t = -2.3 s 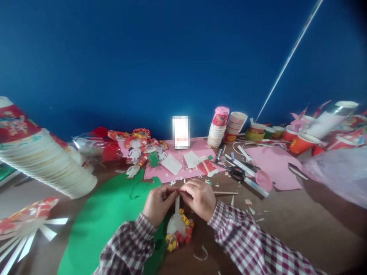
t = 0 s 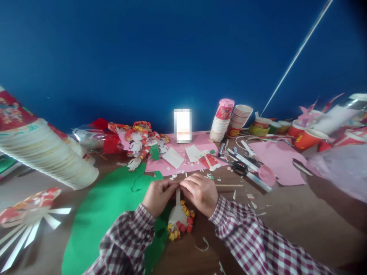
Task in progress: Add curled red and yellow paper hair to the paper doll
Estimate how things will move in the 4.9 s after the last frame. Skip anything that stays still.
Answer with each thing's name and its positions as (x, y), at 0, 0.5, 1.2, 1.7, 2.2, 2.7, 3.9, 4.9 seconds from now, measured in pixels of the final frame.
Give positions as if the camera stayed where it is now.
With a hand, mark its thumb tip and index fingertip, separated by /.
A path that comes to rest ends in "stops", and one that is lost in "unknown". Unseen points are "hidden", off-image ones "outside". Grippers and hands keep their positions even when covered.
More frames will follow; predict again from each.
paper doll head with red and yellow curls: (179, 218) (180, 217) (180, 216) (180, 216) (179, 213) (179, 211) (180, 210) (179, 205)
left hand: (179, 185)/(181, 188) (179, 185)/(180, 184) (180, 184)/(176, 173) (180, 185)/(176, 173) (181, 188)/(175, 175) (181, 188)/(180, 178) (179, 186)/(180, 187) (180, 189)/(181, 184)

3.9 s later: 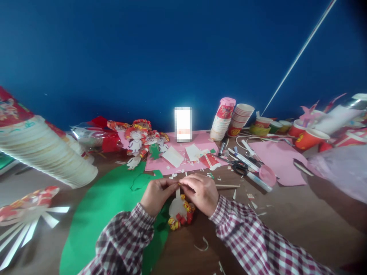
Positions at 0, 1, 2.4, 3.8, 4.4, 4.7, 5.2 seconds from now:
paper doll head with red and yellow curls: (180, 209) (179, 205) (178, 204) (179, 202) (178, 201) stops
left hand: (179, 186)/(180, 186) (180, 188)/(181, 183) (179, 186)/(179, 183) (179, 184)/(181, 186) (178, 186)/(178, 183) (178, 186)/(175, 174) (177, 184)/(177, 176)

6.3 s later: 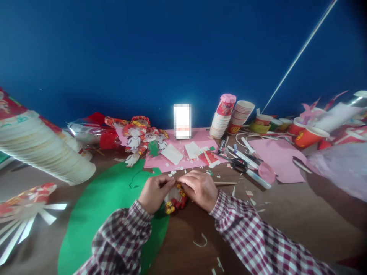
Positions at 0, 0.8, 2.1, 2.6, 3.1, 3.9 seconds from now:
paper doll head with red and yellow curls: (175, 196) (175, 195) (176, 188) (172, 180) (165, 172) (180, 182)
thin wooden stick: (217, 183) (218, 182) (226, 182) stops
left hand: (176, 181)/(178, 185) (176, 183)/(178, 183) (171, 175)/(175, 176) (170, 176)/(165, 163) (170, 175)/(162, 161) (182, 188)/(173, 172)
right hand: (182, 184)/(177, 181) (183, 186)/(177, 181) (191, 174)/(189, 174) (190, 173)/(185, 168) (178, 197)/(184, 165) (184, 188)/(186, 170)

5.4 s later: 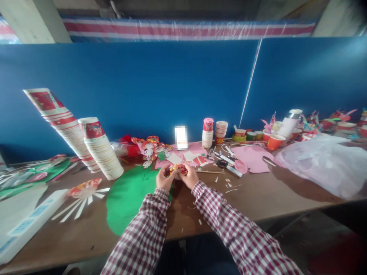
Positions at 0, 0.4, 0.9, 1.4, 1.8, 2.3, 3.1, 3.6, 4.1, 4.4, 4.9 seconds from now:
right hand: (179, 173)/(179, 165) (179, 174)/(178, 165) (178, 175)/(176, 167) (177, 176)/(176, 167) (177, 178)/(175, 167) (175, 179)/(176, 166) (176, 178)/(177, 165) (178, 177)/(177, 164) (178, 174)/(178, 163) stops

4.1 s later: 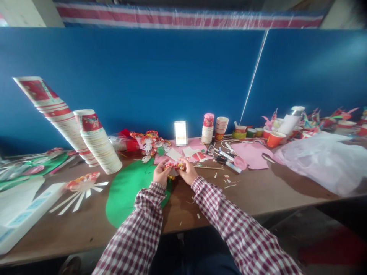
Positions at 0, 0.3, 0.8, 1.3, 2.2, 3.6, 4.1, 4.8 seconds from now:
left hand: (173, 165)/(169, 159) (175, 167)/(169, 158) (175, 167)/(171, 158) (174, 166)/(170, 159) (176, 167)/(171, 158) (177, 169)/(171, 157) (176, 168)/(174, 162) (178, 169)/(175, 165)

